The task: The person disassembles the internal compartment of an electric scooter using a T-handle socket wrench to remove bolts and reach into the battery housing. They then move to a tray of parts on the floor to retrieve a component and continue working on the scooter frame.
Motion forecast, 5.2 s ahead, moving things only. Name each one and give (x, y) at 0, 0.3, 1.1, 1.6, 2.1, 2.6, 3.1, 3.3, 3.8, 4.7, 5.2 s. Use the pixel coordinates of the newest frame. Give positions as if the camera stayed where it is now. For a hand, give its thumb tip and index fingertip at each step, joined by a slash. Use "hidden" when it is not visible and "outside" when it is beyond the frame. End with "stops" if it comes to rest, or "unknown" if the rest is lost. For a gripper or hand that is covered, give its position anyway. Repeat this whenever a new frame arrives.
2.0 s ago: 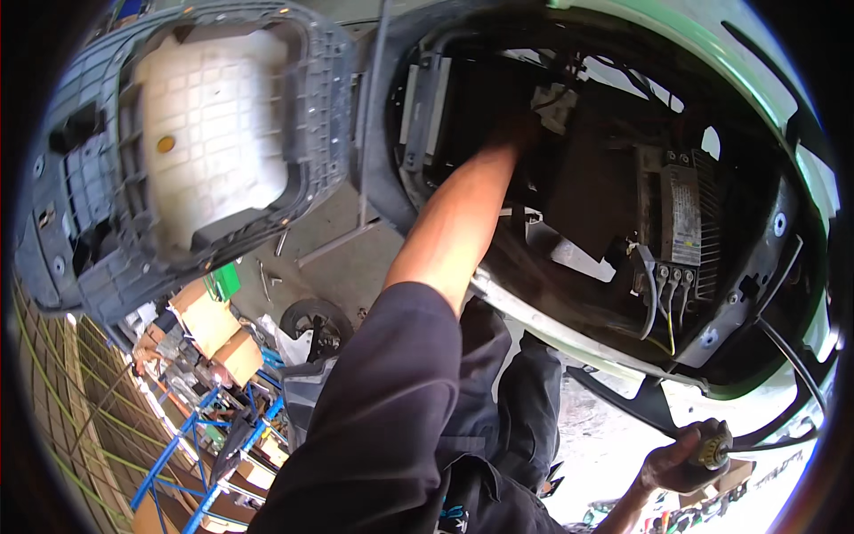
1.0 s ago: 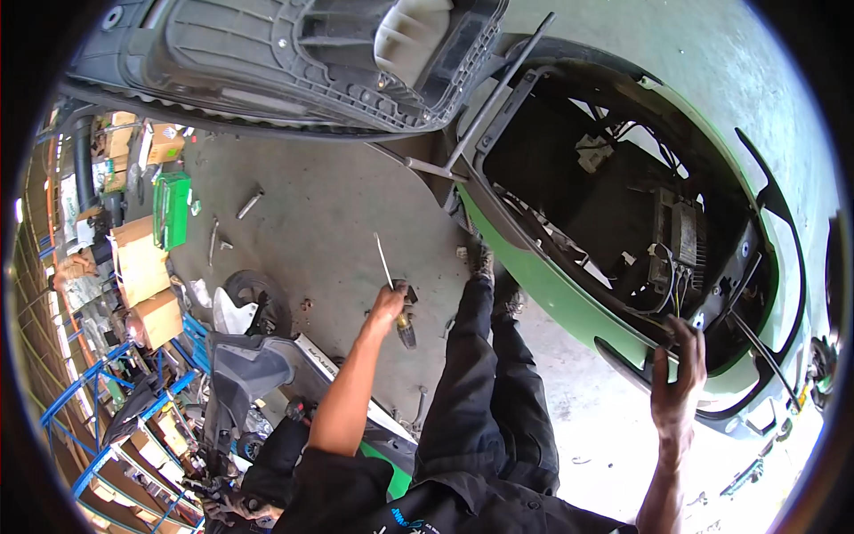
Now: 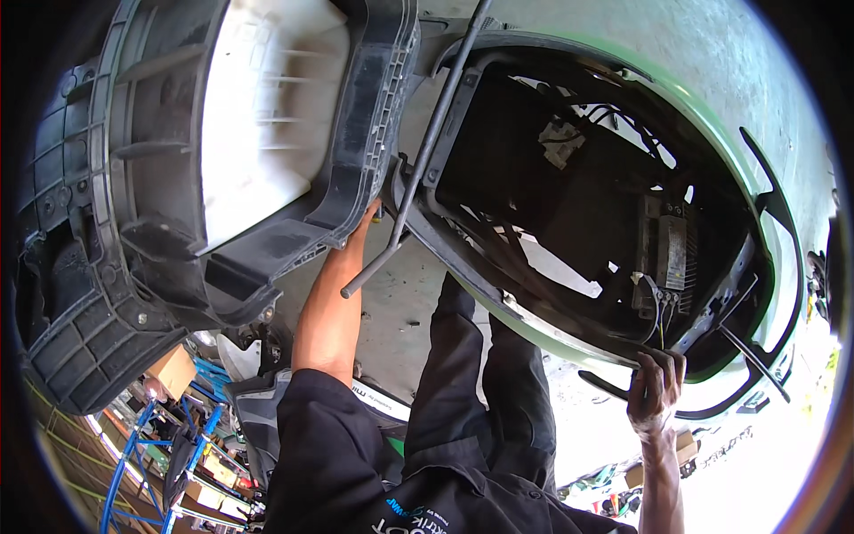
black T-handle socket wrench: (434, 129) (434, 129) (586, 472) (794, 326) (787, 279) (768, 276) (758, 325) (767, 315) (759, 323) (745, 307) (734, 288)
left hand: (368, 180)/(361, 180) (365, 193)/(361, 188) (599, 472)/(565, 443) (658, 308)/(626, 265) (666, 305)/(623, 251) (670, 303)/(637, 244) (652, 299)/(639, 237) (639, 301)/(633, 238) (636, 296)/(632, 238) (707, 327)/(723, 271) (729, 318)/(737, 292)
right hand: (650, 367)/(646, 352) (648, 370)/(645, 357) (608, 474)/(644, 447) unknown

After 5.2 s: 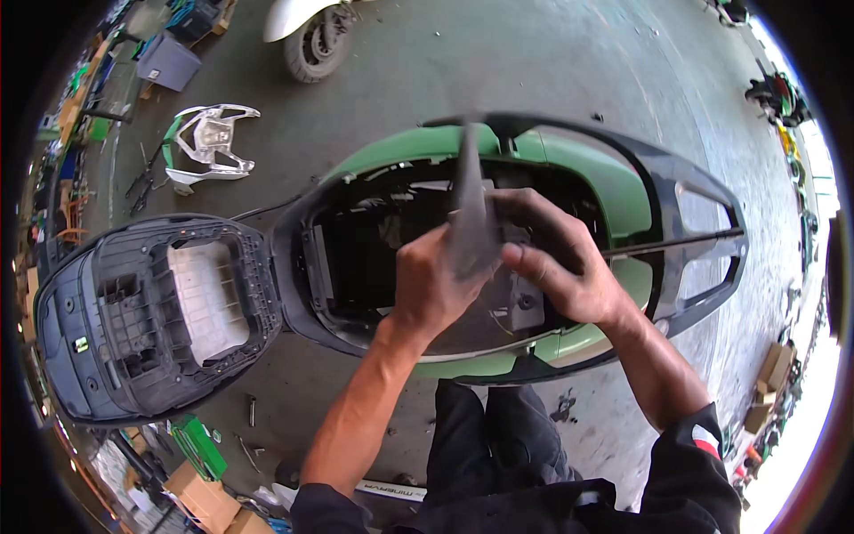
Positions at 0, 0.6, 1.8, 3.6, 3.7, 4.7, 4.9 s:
black T-handle socket wrench: (472, 234) (495, 232) (466, 222) (526, 258) (518, 257) (445, 288) (439, 284)
left hand: (498, 255)/(485, 231) (498, 279)/(504, 263) (490, 294)/(472, 258) (485, 296)/(483, 267) (492, 302)/(486, 273) (502, 300)/(452, 277) (501, 302)/(452, 273)
right hand: (511, 256)/(488, 206) (510, 266)/(517, 248) (495, 287)/(511, 260) (525, 260)/(503, 236) (504, 272)/(487, 245) (435, 169)/(413, 164) (436, 155)/(419, 189)

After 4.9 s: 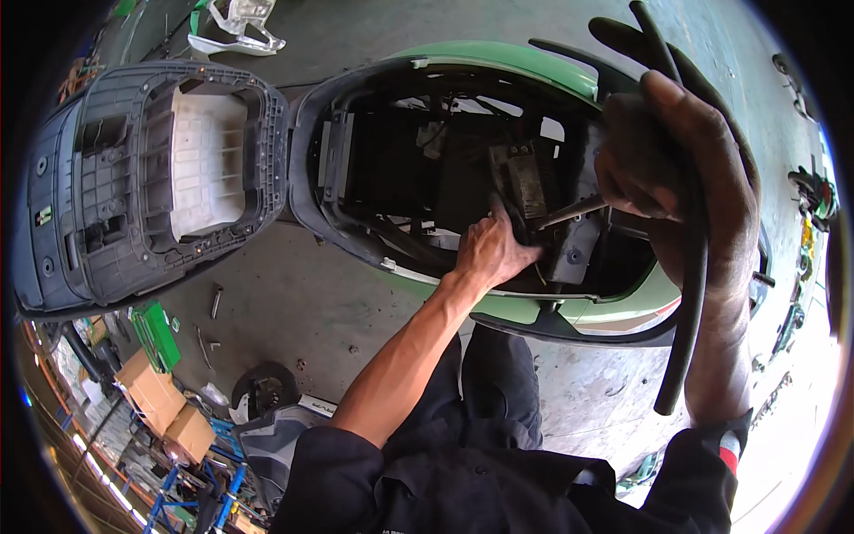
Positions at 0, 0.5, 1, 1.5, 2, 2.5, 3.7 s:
black T-handle socket wrench: (594, 203) (613, 195) (614, 204) (640, 203) (638, 202) (640, 215) (662, 188)
left hand: (535, 248)/(491, 201) (536, 244)/(490, 196) (550, 236)/(492, 169) (611, 220)/(593, 200) (615, 235)/(602, 200) (625, 233)/(599, 199) (634, 219)/(600, 174)
right hand: (664, 73)/(617, 91) (676, 76)/(695, 147) (685, 128)/(637, 94) (706, 230)/(752, 172) (646, 230)/(652, 174) (646, 230)/(656, 182) (650, 209)/(638, 174)

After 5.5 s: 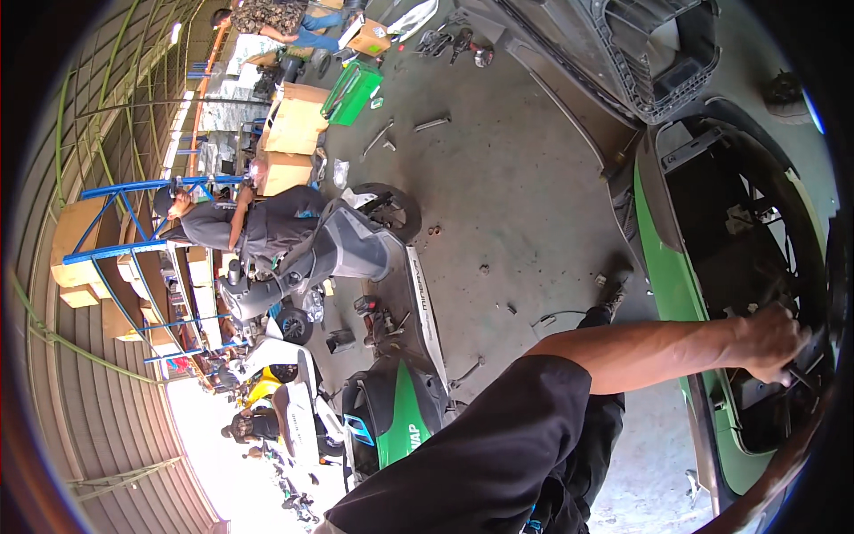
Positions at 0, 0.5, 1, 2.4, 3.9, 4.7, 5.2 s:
black T-handle socket wrench: (801, 374) (783, 365) (800, 383) (794, 366) (803, 359) (799, 374) hidden
left hand: (778, 386)/(785, 338) (755, 353)/(758, 342) (765, 367)/(763, 363) (757, 352)/(762, 344) (750, 349)/(765, 335) (752, 357)/(768, 340) (743, 349)/(758, 335)

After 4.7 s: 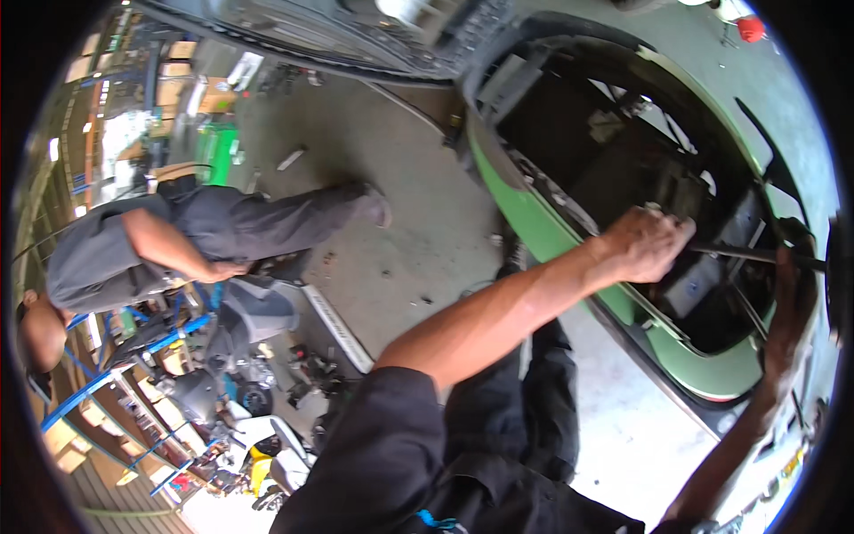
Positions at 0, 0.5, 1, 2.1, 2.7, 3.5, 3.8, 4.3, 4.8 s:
black T-handle socket wrench: (737, 251) (773, 288) (776, 290) (767, 283) (767, 263) (771, 263) (768, 252) (771, 259) (765, 240)
left hand: (669, 255)/(680, 231) (654, 251)/(665, 231) (650, 251)/(671, 228) (662, 200)/(659, 193) (666, 220)/(675, 214) (655, 265)/(646, 182) (638, 257)/(648, 178) (649, 262)/(652, 187) (647, 254)/(658, 189)
right hand: (790, 256)/(794, 232) (809, 287)/(795, 284) (820, 292)/(802, 290) (807, 282)/(790, 281) (771, 247)/(769, 249) unknown

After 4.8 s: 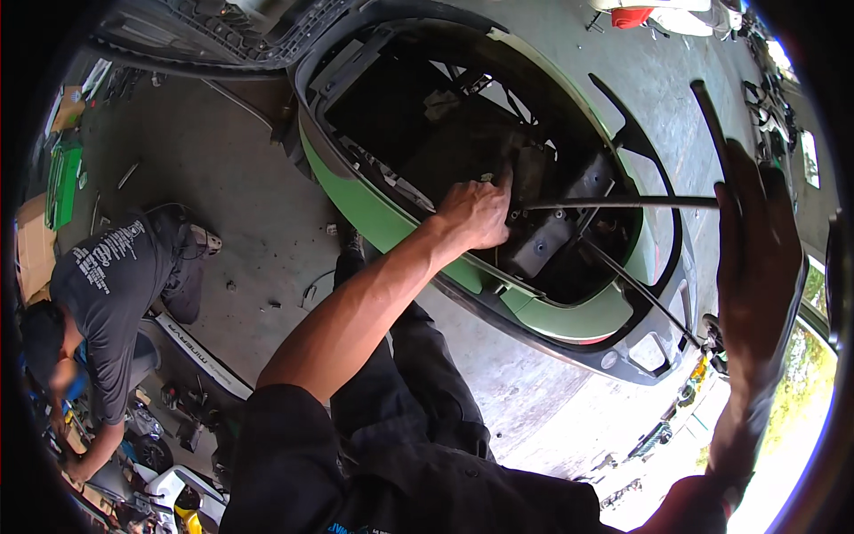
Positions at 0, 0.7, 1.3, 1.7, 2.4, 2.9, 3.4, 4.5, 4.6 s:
black T-handle socket wrench: (627, 202) (625, 192) (632, 210) (634, 205) (633, 212) (639, 214) (636, 226) (627, 211) (634, 204)
left hand: (494, 223)/(503, 161) (596, 229)/(583, 184) (601, 219)/(594, 192) (599, 222)/(588, 193) (606, 228)/(590, 199) (615, 219)/(602, 197) (597, 233)/(587, 193) (516, 209)/(513, 190) (528, 209)/(522, 192)
right hand: (727, 201)/(726, 152) (771, 276)/(749, 189) (682, 218)/(680, 176) (688, 218)/(679, 171) (692, 221)/(679, 178) (690, 221)/(682, 191) (684, 222)/(682, 194) (734, 227)/(703, 201) (749, 205)/(718, 184)

